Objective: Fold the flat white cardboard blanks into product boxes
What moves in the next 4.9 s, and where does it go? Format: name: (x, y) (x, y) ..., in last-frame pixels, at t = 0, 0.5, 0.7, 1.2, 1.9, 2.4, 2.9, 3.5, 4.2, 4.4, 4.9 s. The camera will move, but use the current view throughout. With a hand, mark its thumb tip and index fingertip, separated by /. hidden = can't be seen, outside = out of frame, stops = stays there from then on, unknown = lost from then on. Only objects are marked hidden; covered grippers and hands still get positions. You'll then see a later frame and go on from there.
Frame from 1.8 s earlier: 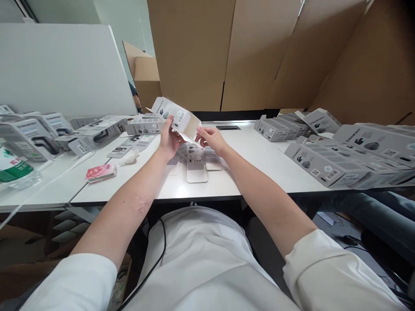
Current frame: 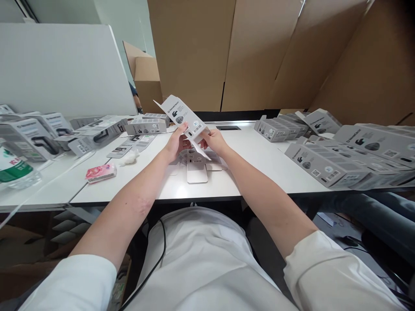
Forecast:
left hand: (186, 120)/(192, 127) (183, 118)/(190, 125) (183, 119)/(191, 126) (180, 117)/(188, 123) (184, 118)/(189, 128) (178, 114)/(186, 124) (182, 116)/(188, 127) (183, 117)/(188, 128) (184, 118)/(183, 126) (188, 120)/(185, 127) (191, 123)/(189, 128)
right hand: (188, 127)/(201, 142) (190, 121)/(199, 141) (190, 123)/(200, 141) (184, 134)/(199, 145) (184, 136)/(200, 146) (190, 126)/(194, 144) (187, 128)/(197, 144) (197, 130)/(198, 139) (193, 137)/(192, 131) (190, 145)/(186, 138) (188, 147)/(185, 143)

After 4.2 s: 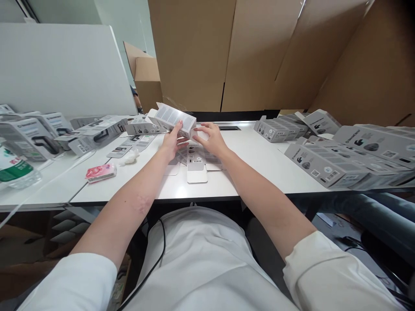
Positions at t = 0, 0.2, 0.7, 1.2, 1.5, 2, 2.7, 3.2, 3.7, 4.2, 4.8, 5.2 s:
white printed product box: (176, 119) (179, 120) (183, 120) (178, 119) (179, 119) (183, 121) stops
left hand: (184, 118)/(183, 127) (188, 120)/(186, 127) (191, 123)/(189, 128) (183, 117)/(184, 127) (185, 118)/(185, 128) (190, 122)/(189, 130) stops
right hand: (193, 137)/(192, 131) (190, 145)/(186, 138) (188, 147)/(186, 143) (190, 140)/(188, 136) (190, 146)/(185, 134) (193, 148)/(187, 134) (189, 149)/(186, 133) (188, 150)/(186, 136) stops

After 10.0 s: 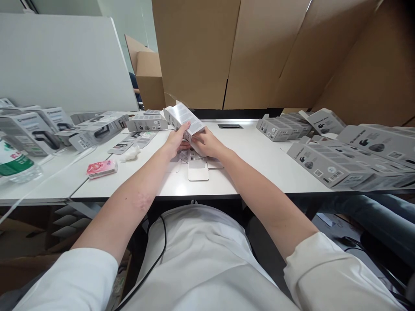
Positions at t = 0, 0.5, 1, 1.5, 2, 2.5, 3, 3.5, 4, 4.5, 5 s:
white printed product box: (186, 120) (184, 120) (176, 118) (185, 118) (188, 118) (171, 116) (165, 111) (168, 109) (164, 113) stops
left hand: (192, 120)/(190, 129) (190, 119)/(188, 128) (181, 115)/(179, 125) (191, 118)/(189, 127) (196, 120)/(193, 127) (176, 112)/(176, 122) (171, 111)/(171, 118) (173, 108)/(176, 117) (161, 108)/(171, 112) (162, 109)/(176, 111) (167, 108)/(178, 113)
right hand: (191, 139)/(186, 135) (188, 144)/(185, 133) (188, 144)/(187, 133) (193, 134)/(193, 134) (193, 136)/(194, 131) (196, 130)/(197, 126) (201, 131)/(201, 139) (202, 133)/(205, 139) (190, 119)/(195, 133) (189, 124)/(194, 135) (188, 125)/(193, 136)

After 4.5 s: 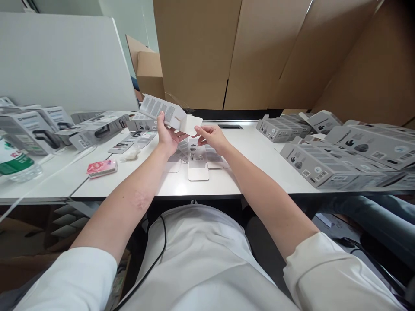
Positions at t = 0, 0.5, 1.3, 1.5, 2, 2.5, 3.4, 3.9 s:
left hand: (162, 109)/(176, 112) (167, 109)/(178, 113) (169, 109)/(179, 113) (169, 109)/(181, 113) (171, 108)/(182, 113) (171, 108)/(180, 114) (169, 106)/(180, 114) (167, 106)/(177, 114)
right hand: (189, 124)/(194, 135) (188, 125)/(194, 136) (189, 127)/(196, 138) (188, 127)/(198, 138) (187, 130)/(201, 136) (194, 116)/(200, 137) (189, 126)/(201, 139) (189, 125)/(199, 137)

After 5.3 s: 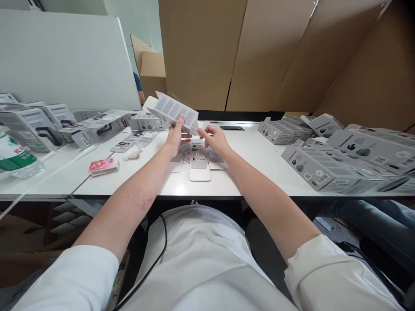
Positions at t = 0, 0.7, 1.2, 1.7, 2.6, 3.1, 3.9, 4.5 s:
left hand: (183, 110)/(185, 120) (177, 108)/(182, 118) (188, 112)/(191, 123) (191, 115)/(192, 124) stops
right hand: (192, 127)/(203, 137) (190, 134)/(200, 115) (189, 132)/(201, 111) (188, 134)/(199, 106) (190, 134)/(201, 110) stops

